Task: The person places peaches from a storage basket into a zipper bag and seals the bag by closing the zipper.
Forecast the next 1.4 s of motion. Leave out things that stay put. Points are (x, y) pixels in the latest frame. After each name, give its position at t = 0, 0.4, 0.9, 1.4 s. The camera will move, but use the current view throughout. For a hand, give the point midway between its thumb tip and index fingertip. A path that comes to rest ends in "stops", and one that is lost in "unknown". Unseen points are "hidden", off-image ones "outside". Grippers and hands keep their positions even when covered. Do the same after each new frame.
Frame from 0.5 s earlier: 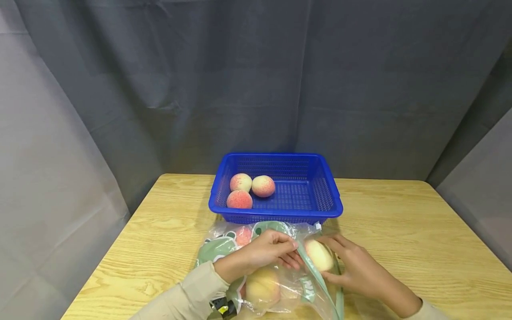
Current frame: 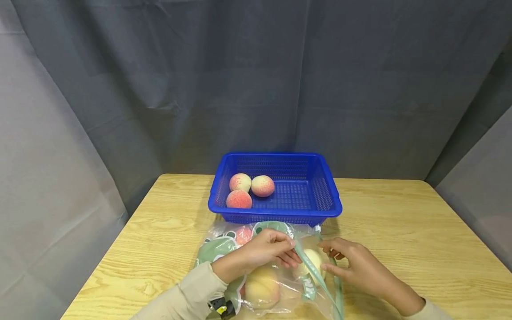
right hand: (324, 252) (330, 243) (323, 203) (292, 175)

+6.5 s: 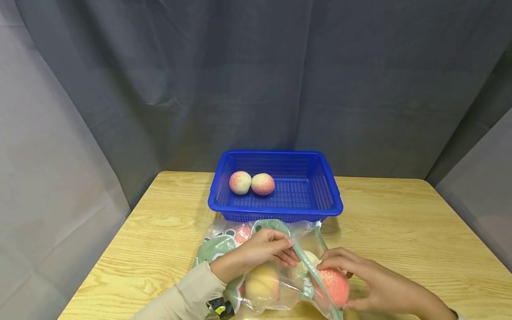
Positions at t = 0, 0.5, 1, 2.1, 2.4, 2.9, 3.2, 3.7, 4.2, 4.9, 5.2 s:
clear zipper bag with green cartoon print: (268, 271) (268, 272) (268, 272) (268, 271) (268, 270) (269, 266) (261, 262) (263, 265) (268, 270) stops
pale yellow peach: (306, 267) (306, 267) (306, 267) (306, 267) (294, 260) (280, 259) (265, 252) (266, 252) hidden hidden hidden
red-pink peach: (330, 287) (327, 288) (320, 290) (319, 292) (314, 290) (304, 278) (287, 271) (287, 274) (290, 278) stops
left hand: (302, 245) (303, 246) (304, 248) (303, 247) (300, 244) (282, 227) (267, 214) (273, 218) (298, 243) stops
right hand: (336, 283) (332, 285) (329, 285) (334, 283) (334, 284) (332, 271) (322, 257) (327, 258) (340, 277) (342, 277) (345, 257)

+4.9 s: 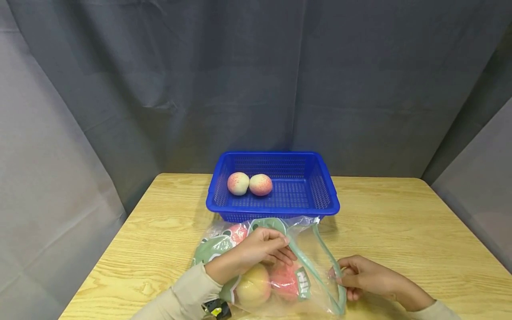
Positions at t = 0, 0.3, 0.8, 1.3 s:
right hand: (339, 276) (342, 256) (326, 203) (283, 161)

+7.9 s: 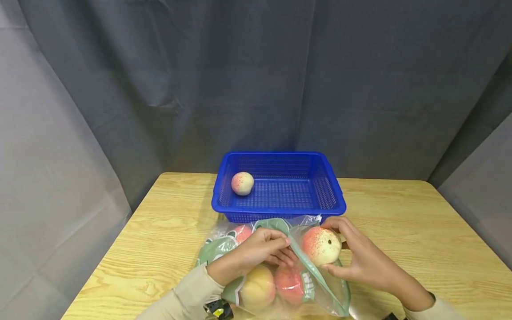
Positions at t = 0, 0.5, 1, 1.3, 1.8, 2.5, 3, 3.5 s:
cream and pink peach: (321, 246) (317, 245) (314, 249) stops
right hand: (328, 243) (322, 243) (318, 246) (316, 246) (322, 245) (329, 242) (322, 213) (291, 170)

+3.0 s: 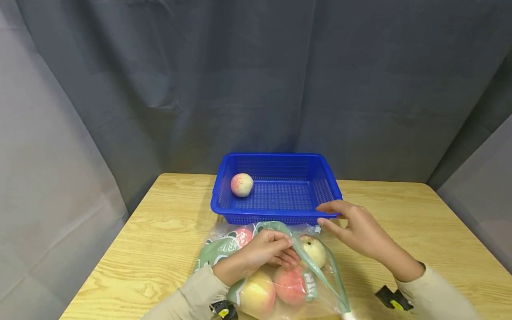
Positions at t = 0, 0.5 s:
right hand: (322, 214) (292, 172)

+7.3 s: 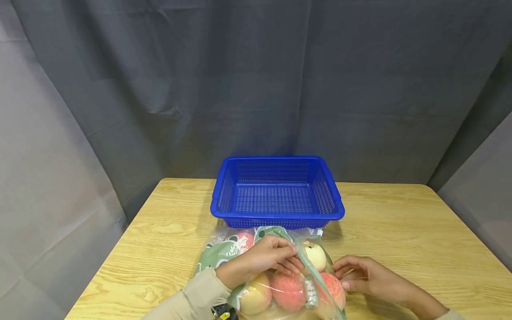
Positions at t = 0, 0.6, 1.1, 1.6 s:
clear zipper bag with green cartoon print: (270, 278) (270, 279) (266, 266) (268, 269)
left hand: (307, 253) (312, 254) (336, 294) outside
right hand: (343, 270) (336, 247) (329, 235) (328, 234)

